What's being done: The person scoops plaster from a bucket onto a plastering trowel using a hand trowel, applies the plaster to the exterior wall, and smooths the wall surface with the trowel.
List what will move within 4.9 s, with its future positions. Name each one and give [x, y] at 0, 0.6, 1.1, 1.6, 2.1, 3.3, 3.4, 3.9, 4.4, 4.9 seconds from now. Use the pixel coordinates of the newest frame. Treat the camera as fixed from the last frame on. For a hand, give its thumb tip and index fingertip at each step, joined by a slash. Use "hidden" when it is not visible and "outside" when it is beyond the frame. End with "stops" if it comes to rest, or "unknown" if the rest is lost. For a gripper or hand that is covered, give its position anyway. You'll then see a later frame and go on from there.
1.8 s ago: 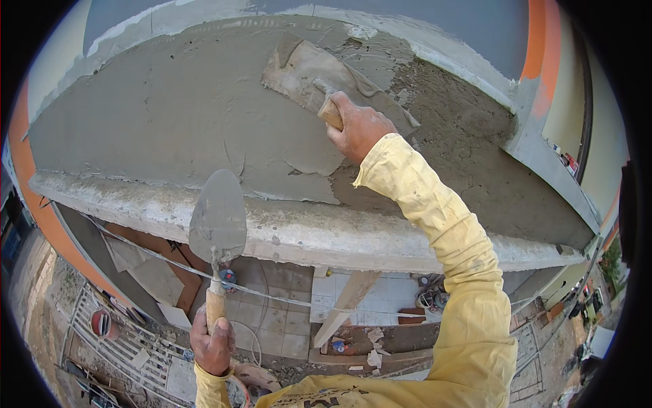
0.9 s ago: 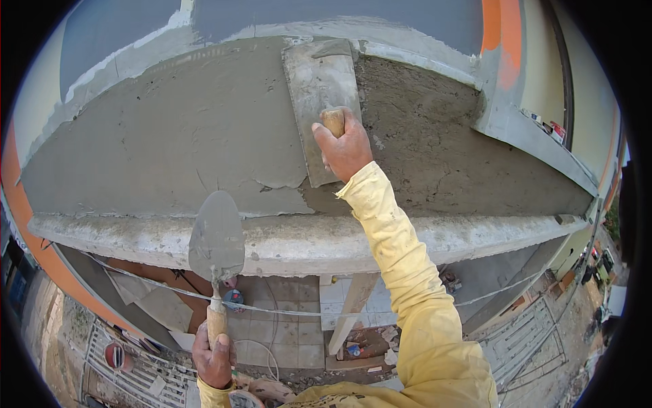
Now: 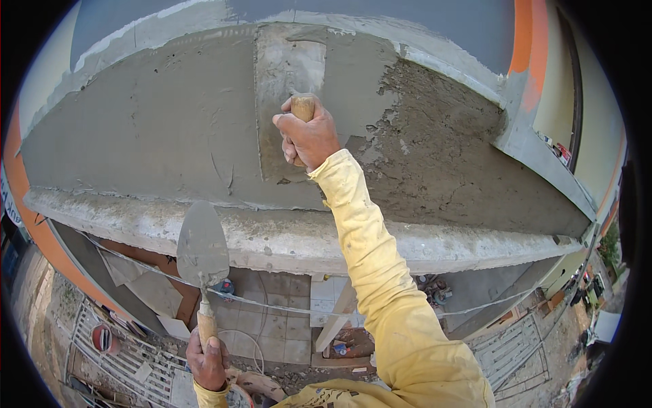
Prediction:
rectangular steel plastering trowel with wooden handle: [291, 100] [229, 107] [153, 116] [289, 92] [414, 148] [324, 114] [317, 155] [309, 178] [281, 122] [259, 178]
rounded-tip hand trowel with wooden handle: [204, 270] [153, 306] [153, 318] [181, 284] [187, 295] [182, 296] [183, 295] [190, 289] [179, 304] [178, 304]
left hand: [212, 338]/[213, 328] [177, 364]/[181, 356] [177, 372]/[183, 367] [192, 348]/[196, 340] [202, 359]/[205, 349] [198, 359]/[201, 349] [199, 359]/[201, 348] [202, 352]/[206, 345] [197, 366]/[201, 359] [195, 362]/[200, 354]
right hand: [281, 120]/[288, 111] [205, 129]/[218, 122] [134, 151]/[144, 128] [250, 117]/[272, 96] [378, 160]/[390, 147] [336, 151]/[337, 124] [336, 193]/[329, 168] [326, 214]/[316, 191] [296, 164]/[292, 137] [269, 214]/[261, 195]

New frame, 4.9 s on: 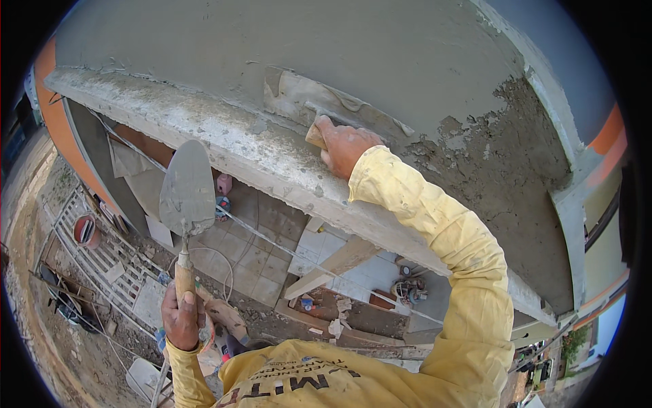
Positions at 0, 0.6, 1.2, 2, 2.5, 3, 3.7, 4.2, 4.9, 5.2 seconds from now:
rectangular steel plastering trowel with wooden handle: [334, 109] [424, 41] [454, 76] [380, 71] [508, 37] [313, 89] [336, 30] [285, 83] [376, 137] [376, 113]
rounded-tip hand trowel with wooden handle: [186, 217] [167, 224] [200, 205] [205, 200] [173, 222] [158, 233] [150, 243] [159, 235] [171, 227] [198, 210]
left hand: [186, 292]/[193, 282] [174, 301]/[179, 290] [197, 289]/[203, 275] [198, 283]/[202, 264] [178, 298]/[183, 286] [168, 308]/[175, 300] [163, 315]/[171, 309] [170, 308]/[178, 302] [175, 300]/[183, 289] [192, 289]/[199, 279]
right hand: [330, 151]/[328, 128] [413, 66]/[424, 44] [433, 118]/[445, 94] [371, 116]/[373, 89] [476, 46]/[494, 35] [316, 133]/[315, 105] [325, 73]/[334, 44] [281, 119]/[280, 99] [374, 179]/[374, 153] [369, 160]/[369, 134]

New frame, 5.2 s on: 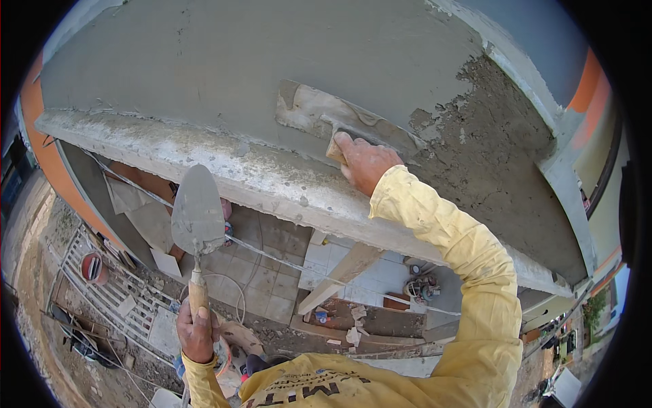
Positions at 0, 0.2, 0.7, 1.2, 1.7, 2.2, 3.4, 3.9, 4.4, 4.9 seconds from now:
rectangular steel plastering trowel with wooden handle: [348, 122] [372, 57] [425, 14] [350, 22] [313, 42] [127, 64] [134, 240] [153, 236] [175, 277] [154, 233]
rounded-tip hand trowel with wooden handle: [198, 237] [201, 235] [169, 246] [145, 231] [130, 212] [96, 236] [117, 260] [134, 308] [140, 287] [92, 219]
left hand: [200, 309]/[205, 300] [202, 308]/[207, 300] [177, 310]/[184, 303] [144, 297]/[155, 293] [119, 271]/[133, 266] [99, 288]/[110, 283] [111, 308]/[129, 304] [131, 344]/[148, 342] [137, 330]/[154, 327] [104, 274]/[112, 271]
right hand: [349, 168]/[346, 143] [365, 106]/[364, 79] [399, 30]/[420, 19] [326, 37]/[355, 27] [302, 61]/[319, 56] [131, 75]/[140, 67] [143, 246]/[145, 246] [158, 235]/[157, 241] [181, 268]/[187, 270] [172, 272]/[169, 258]

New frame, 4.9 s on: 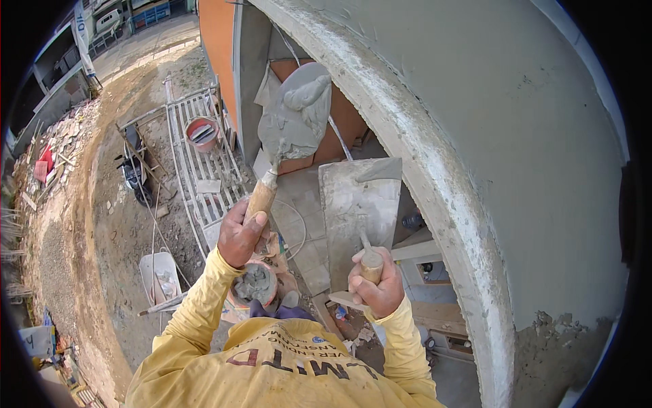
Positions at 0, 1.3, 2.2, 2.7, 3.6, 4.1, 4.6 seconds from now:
rectangular steel plastering trowel with wooden handle: [361, 224] [528, 183] [593, 204] [562, 148] [587, 239] [591, 285] [565, 137]
rounded-tip hand trowel with wooden handle: [285, 141] [458, 128] [299, 139] [362, 149] [326, 124] [318, 126] [294, 145]
left hand: [263, 215]/[268, 208] [407, 227]/[401, 187] [278, 213]/[280, 206] [325, 226]/[325, 208] [286, 191]/[288, 187] [280, 185]/[287, 170] [267, 201]/[274, 196]
right hand: [356, 279]/[359, 260] [493, 238]/[512, 217] [567, 175]/[571, 181] [536, 123]/[551, 133] [578, 247]/[577, 246] [583, 294]/[582, 298] [552, 141]/[554, 143]

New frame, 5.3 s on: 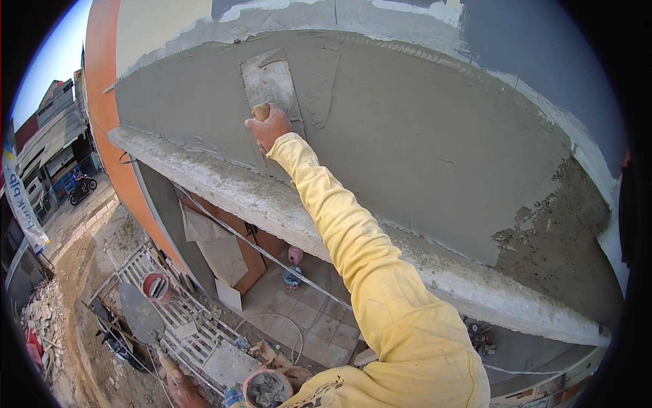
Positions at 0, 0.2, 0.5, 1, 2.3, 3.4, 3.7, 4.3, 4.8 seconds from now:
rectangular steel plastering trowel with wooden handle: [273, 102] [278, 103] [351, 104] [511, 183] [475, 145] [180, 159] [244, 210] [233, 294] [249, 255]
rounded-tip hand trowel with wooden handle: [150, 328] [157, 316] [182, 282] [236, 262] [253, 256] [146, 344] [192, 321] [204, 297] [246, 334]
left hand: [176, 369]/[178, 360] [179, 365]/[181, 356] [194, 338]/[201, 334] [233, 317]/[238, 317] [258, 300]/[252, 275] [174, 397]/[178, 383] [197, 383]/[213, 368] [196, 352]/[223, 344] [233, 383]/[256, 377]
right hand: [254, 121]/[263, 114] [250, 124]/[263, 110] [311, 119]/[332, 106] [484, 194]/[495, 183] [470, 165]/[474, 165] [194, 164]/[196, 159] [253, 212]/[243, 216] [250, 296]/[251, 293] [259, 265]/[256, 267]

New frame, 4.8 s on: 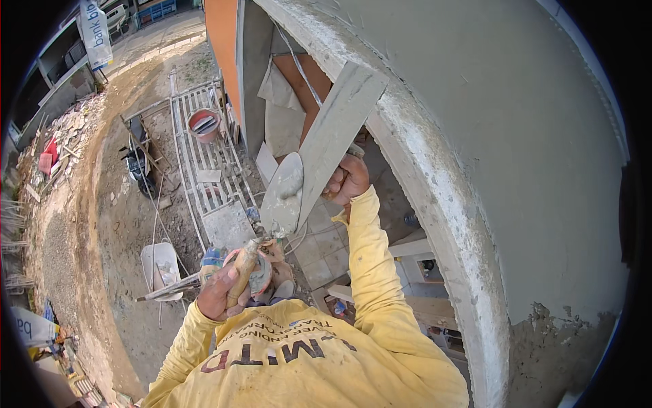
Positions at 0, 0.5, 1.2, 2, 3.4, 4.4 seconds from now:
rectangular steel plastering trowel with wooden handle: [334, 138] [292, 199] [387, 99] [475, 115] [530, 82] [556, 163]
rounded-tip hand trowel with wooden handle: [275, 217] [211, 157] [262, 139] [259, 174] [272, 189] [284, 184]
left hand: [229, 265]/[255, 268] [196, 219]/[210, 215] [244, 219]/[248, 200] [241, 240]/[243, 226] [247, 256]/[251, 242] [251, 243]/[258, 230]
right hand: [339, 154]/[334, 155] [302, 204]/[302, 201] [384, 155]/[395, 127] [455, 140]/[461, 127] [485, 73]/[501, 66] [534, 187]/[550, 172]

